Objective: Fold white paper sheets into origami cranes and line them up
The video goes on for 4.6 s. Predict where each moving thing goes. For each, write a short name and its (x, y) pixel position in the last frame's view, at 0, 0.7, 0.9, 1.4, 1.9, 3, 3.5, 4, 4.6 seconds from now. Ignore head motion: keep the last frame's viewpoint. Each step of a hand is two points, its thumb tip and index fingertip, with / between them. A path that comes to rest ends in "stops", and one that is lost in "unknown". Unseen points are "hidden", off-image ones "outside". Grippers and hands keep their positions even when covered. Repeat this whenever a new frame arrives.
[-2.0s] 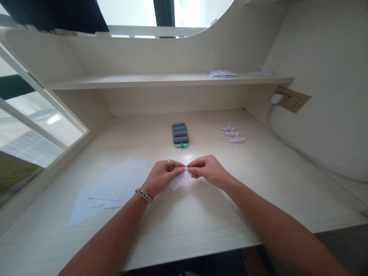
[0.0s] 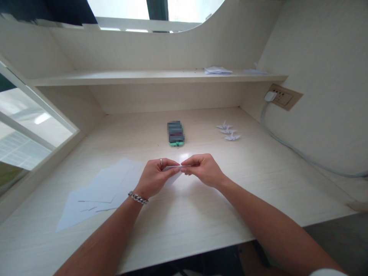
folded white origami paper: (174, 174) (173, 176) (173, 177) (174, 177) (174, 175) (175, 173) (177, 178) (178, 179) (169, 167)
left hand: (181, 168)/(180, 168) (180, 170)/(179, 170) (181, 170)/(179, 170) (180, 169)/(178, 174) (174, 160)/(177, 170) (176, 165)/(175, 171) (180, 169)/(180, 175) (180, 169)/(179, 174) (170, 160)/(168, 164)
right hand: (179, 171)/(180, 167) (182, 168)/(181, 169) (180, 167)/(181, 170) (180, 169)/(183, 171) (182, 167)/(184, 171) (184, 165)/(187, 172) (182, 171)/(184, 174) (181, 171)/(184, 176) (187, 163)/(190, 167)

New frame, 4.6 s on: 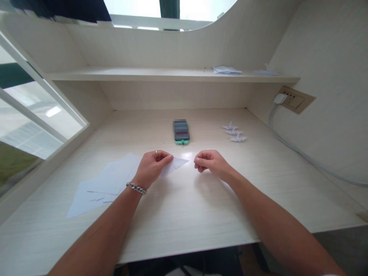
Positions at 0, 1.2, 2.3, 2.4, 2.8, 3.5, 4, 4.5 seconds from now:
folded white origami paper: (175, 164) (180, 173) (179, 169) (179, 169) (179, 167) (180, 171) (186, 174) (176, 163)
left hand: (176, 157)/(173, 161) (183, 163)/(182, 167) (180, 161)/(180, 165) (180, 161)/(180, 165) (180, 160)/(178, 163) (182, 160)/(181, 164) (186, 165)/(185, 170) (177, 156)/(174, 160)
right hand: (192, 160)/(195, 165) (188, 166)/(188, 169) (189, 165)/(189, 169) (189, 164)/(190, 169) (190, 161)/(193, 168) (191, 163)/(191, 169) (189, 169)/(191, 172) (195, 160)/(194, 162)

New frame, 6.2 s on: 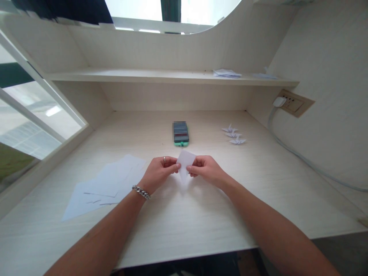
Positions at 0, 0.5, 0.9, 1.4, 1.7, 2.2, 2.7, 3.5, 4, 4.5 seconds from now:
folded white origami paper: (185, 163) (184, 170) (181, 173) (181, 172) (180, 172) (180, 174) (181, 175) (180, 173) stops
right hand: (186, 169)/(189, 171) (188, 167)/(186, 166) (188, 170)/(183, 164) (188, 168)/(183, 163) (188, 169)/(182, 164) (185, 171)/(182, 168) stops

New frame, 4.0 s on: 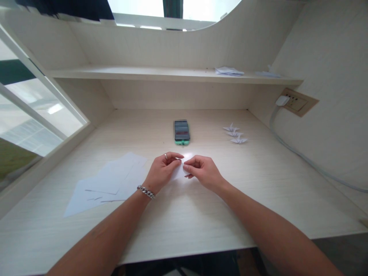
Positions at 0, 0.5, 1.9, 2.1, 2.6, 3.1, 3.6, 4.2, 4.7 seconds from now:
left hand: (182, 161)/(183, 159) (185, 165)/(183, 158) (184, 163)/(180, 157) (185, 164)/(183, 162) (184, 162)/(180, 161) (184, 164)/(181, 162) (184, 167)/(182, 165) (185, 164)/(182, 167) (184, 160)/(182, 169)

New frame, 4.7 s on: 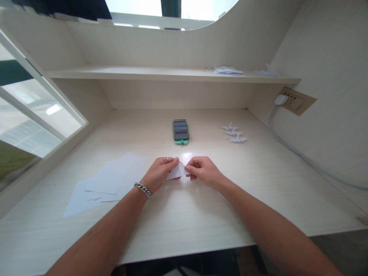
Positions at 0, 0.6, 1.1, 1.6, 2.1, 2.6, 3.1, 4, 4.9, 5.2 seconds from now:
folded white origami paper: (177, 171) (179, 170) (176, 166) (185, 175) (178, 166) (177, 162) (187, 177) (188, 163) (183, 160) (183, 159)
left hand: (183, 159)/(182, 169) (183, 162)/(179, 167) (179, 157)/(175, 162) (188, 166)/(184, 170) (178, 158)/(175, 162) (178, 155)/(174, 158) (184, 170)/(184, 173) (184, 164)/(183, 169) (188, 166)/(185, 169) (187, 164)/(186, 162)
right hand: (185, 167)/(187, 172) (184, 167)/(187, 171) (186, 165)/(188, 171) (187, 168)/(189, 172) (191, 164)/(191, 167) (192, 161)/(191, 164) (189, 163)/(193, 166) (192, 154)/(193, 160) (188, 164)/(185, 163) (188, 163)/(185, 162)

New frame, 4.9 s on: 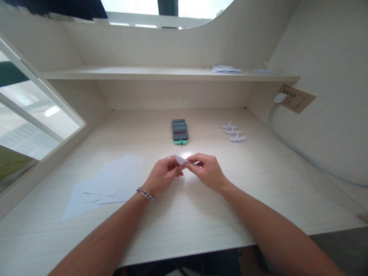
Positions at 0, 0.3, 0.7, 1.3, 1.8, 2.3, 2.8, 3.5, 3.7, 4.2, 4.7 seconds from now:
folded white origami paper: (182, 161) (181, 160) (180, 160) (178, 158) (179, 159) (178, 159) (184, 160) (185, 163) (186, 166) (190, 171) (181, 156)
left hand: (187, 166)/(184, 169) (186, 165)/(184, 163) (182, 159)/(181, 156) (180, 157)/(178, 148) (179, 157)/(177, 148) (183, 162)/(179, 152) (188, 165)/(186, 152) (171, 150)/(184, 153) (183, 161)/(186, 158) (186, 168)/(184, 165) (177, 155)/(174, 156)
right hand: (186, 164)/(183, 164) (187, 163)/(183, 163) (183, 165)/(180, 163) (183, 165)/(182, 162) (184, 164)/(182, 163) (184, 162)/(184, 164) (188, 164)/(185, 163) (193, 160)/(185, 158) (191, 163)/(183, 161) (187, 166)/(185, 165) (186, 158)/(187, 152)

